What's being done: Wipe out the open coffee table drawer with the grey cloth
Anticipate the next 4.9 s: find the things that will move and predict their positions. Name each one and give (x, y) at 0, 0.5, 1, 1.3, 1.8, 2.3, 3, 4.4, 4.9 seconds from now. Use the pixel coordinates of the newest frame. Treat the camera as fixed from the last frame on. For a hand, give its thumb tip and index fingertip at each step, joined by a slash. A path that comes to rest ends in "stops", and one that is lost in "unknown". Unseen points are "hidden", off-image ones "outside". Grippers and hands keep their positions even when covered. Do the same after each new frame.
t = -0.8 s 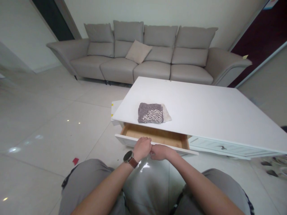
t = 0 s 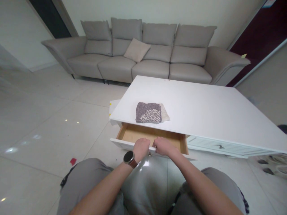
wooden drawer with white front: (152, 139) (151, 140) (151, 141) (151, 142) (151, 142) (150, 143) (150, 146) (149, 155) (154, 157)
left hand: (147, 146)/(147, 147) (146, 148)/(147, 148) (146, 151)/(147, 151) (145, 151)/(147, 152) (146, 151)/(147, 153) (146, 152)/(147, 155) (146, 156)/(147, 158) (143, 180)/(146, 169) (142, 126)/(147, 114)
right hand: (158, 149)/(155, 150) (158, 154)/(154, 153) (157, 161)/(152, 155) (158, 156)/(154, 155) (160, 156)/(156, 155) (160, 160)/(156, 159) (159, 166)/(155, 164) (158, 183)/(153, 178) (159, 191)/(154, 178)

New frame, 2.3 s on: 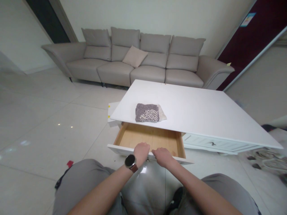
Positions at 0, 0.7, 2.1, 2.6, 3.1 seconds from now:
wooden drawer with white front: (149, 140) (149, 143) (148, 151) (153, 152) (154, 153)
left hand: (145, 148)/(146, 151) (146, 151)/(146, 154) (143, 174)/(145, 164) (141, 125)/(145, 114) (146, 127)/(146, 125)
right hand: (159, 156)/(155, 155) (158, 161)/(154, 160) (157, 177)/(152, 172) (158, 183)/(153, 172) (156, 172)/(154, 161)

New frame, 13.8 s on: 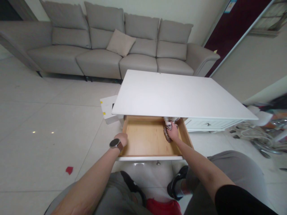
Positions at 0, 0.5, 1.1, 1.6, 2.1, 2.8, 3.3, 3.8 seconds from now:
grey patterned cloth: (170, 128) (170, 125) (140, 124) (172, 127) (132, 124) (126, 135) (130, 143) (132, 149)
right hand: (168, 128)/(169, 122) (166, 122)/(170, 119) (140, 131)/(135, 129) (167, 128)/(167, 126) (128, 125)/(127, 120) (128, 141)/(120, 137) (128, 143)/(123, 136) (133, 149)/(124, 150)

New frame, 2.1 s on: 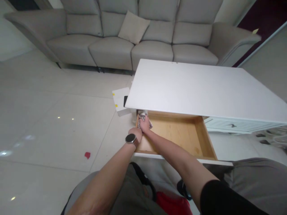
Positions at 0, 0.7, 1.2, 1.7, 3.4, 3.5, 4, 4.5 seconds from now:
grey patterned cloth: (144, 119) (139, 131) (143, 139) (145, 145) (153, 129) (158, 125) (188, 138) (172, 133)
left hand: (139, 133)/(139, 134) (132, 124)/(131, 127) (135, 121)/(133, 125) (141, 122)/(140, 119) (137, 125)/(139, 123) (137, 129)/(138, 127) (138, 132)/(139, 130) (140, 133)/(140, 133)
right hand: (140, 120)/(139, 115) (141, 137)/(133, 132) (140, 139)/(136, 131) (145, 145)/(137, 145) (152, 142)/(144, 134) (157, 136)/(149, 129) (188, 144)/(182, 137) unknown

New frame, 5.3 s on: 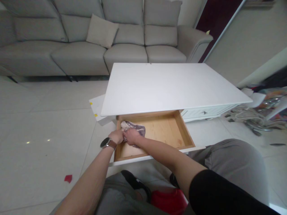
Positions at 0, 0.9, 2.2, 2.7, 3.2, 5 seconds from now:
grey patterned cloth: (133, 130) (169, 132) (181, 118) (186, 129) (178, 125) (183, 136)
left hand: (122, 138)/(122, 138) (123, 136)/(123, 136) (153, 159)/(163, 154) (153, 161)/(161, 152) (151, 161)/(161, 155) (153, 159)/(161, 157)
right hand: (127, 141)/(125, 134) (168, 133)/(162, 126) (174, 121)/(173, 119) (176, 138)/(176, 136) (188, 132)/(180, 127) (176, 143)/(176, 140)

